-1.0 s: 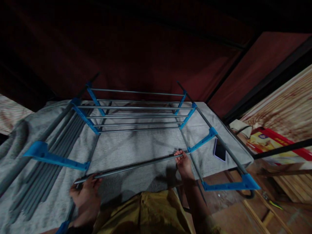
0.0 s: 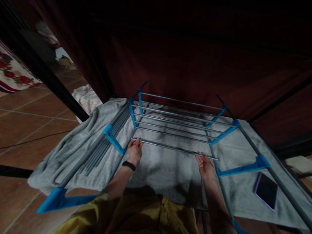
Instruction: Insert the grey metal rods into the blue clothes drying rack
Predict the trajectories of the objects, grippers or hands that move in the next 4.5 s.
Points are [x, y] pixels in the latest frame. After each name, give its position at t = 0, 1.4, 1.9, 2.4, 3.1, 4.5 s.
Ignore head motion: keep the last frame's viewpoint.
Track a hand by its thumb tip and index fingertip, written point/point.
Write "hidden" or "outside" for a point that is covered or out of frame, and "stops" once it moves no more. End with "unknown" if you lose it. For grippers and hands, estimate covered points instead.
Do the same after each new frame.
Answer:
left hand: [141, 137]/[137, 142] [154, 141]/[151, 146] [154, 151]/[159, 149] [153, 152]/[159, 149] [152, 151]/[157, 148] [148, 146]/[149, 146]

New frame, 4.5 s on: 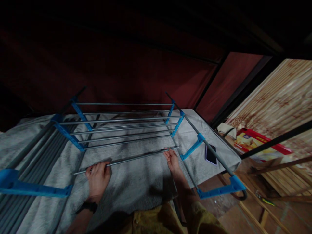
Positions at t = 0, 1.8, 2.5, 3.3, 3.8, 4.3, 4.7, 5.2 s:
grey metal rod: [136, 157] [135, 159] [139, 159] [138, 159] [134, 158] [134, 158] [130, 158] [129, 159]
left hand: [107, 167]/[110, 166] [95, 167]/[85, 171] [98, 167]/[93, 169] [105, 168]/[99, 168] [105, 167]/[99, 170] [112, 165]/[107, 166] [111, 164]/[105, 168] [113, 162]/[107, 167]

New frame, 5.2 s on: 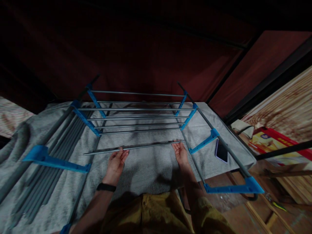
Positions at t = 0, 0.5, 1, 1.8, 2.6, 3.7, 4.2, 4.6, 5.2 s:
grey metal rod: [138, 147] [139, 147] [140, 147] [137, 147] [133, 146] [135, 146] [135, 146] [134, 140] [114, 131]
left hand: [125, 148]/[119, 152] [126, 149]/[121, 152] [128, 148]/[123, 149] [129, 150]/[125, 150] [132, 148]/[126, 150] [127, 146]/[124, 150] [130, 142]/[130, 144] [135, 139]/[135, 139] [140, 142]/[137, 138]

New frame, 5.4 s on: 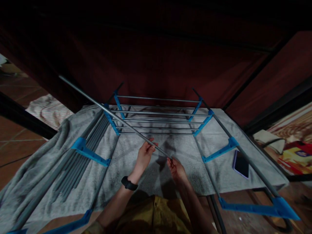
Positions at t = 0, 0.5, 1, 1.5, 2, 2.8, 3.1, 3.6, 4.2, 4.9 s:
grey metal rod: [130, 126] [123, 120] [130, 113] [138, 101] [161, 107] [162, 136] [161, 143] [159, 149] stops
left hand: [157, 145]/[154, 141] [159, 152]/[156, 146] [157, 152]/[155, 144] [152, 149]/[151, 141] [141, 148]/[142, 144] [130, 152]/[134, 148] [131, 154]/[136, 149] [131, 156]/[137, 152] [130, 155]/[134, 151] [124, 154]/[126, 150]
right hand: [170, 157]/[173, 159] [163, 156]/[166, 159] [160, 160]/[161, 161] [165, 159]/[167, 159] [170, 156]/[173, 157] [175, 155]/[176, 155] [180, 153]/[180, 152] [190, 149]/[191, 148] [190, 149]/[192, 151] [193, 149]/[194, 152]

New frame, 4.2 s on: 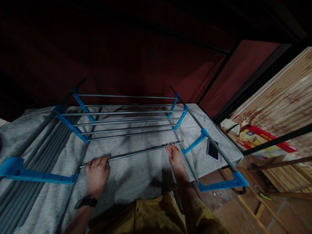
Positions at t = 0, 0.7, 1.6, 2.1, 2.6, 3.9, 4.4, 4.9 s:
left hand: [105, 164]/[110, 158] [97, 164]/[100, 159] [94, 157]/[89, 159] [93, 159]/[92, 158] [108, 157]/[104, 157] [112, 155]/[106, 161] [111, 154]/[108, 158] [112, 156]/[109, 156]

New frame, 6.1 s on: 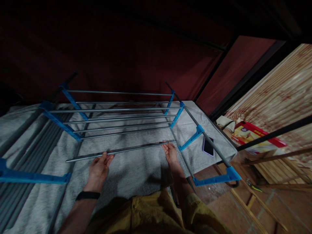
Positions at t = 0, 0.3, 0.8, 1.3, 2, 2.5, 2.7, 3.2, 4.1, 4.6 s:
grey metal rod: [132, 149] [132, 148] [133, 148] [134, 149] [135, 148] [135, 149] [135, 149] [138, 149] stops
left hand: [109, 154]/[102, 157] [110, 152]/[102, 158] [109, 151]/[104, 157] [109, 154]/[102, 159] [111, 154]/[105, 157] [111, 155]/[108, 156] [112, 154]/[110, 156] [102, 155]/[101, 155] [86, 159]/[86, 160] [91, 156]/[89, 161]

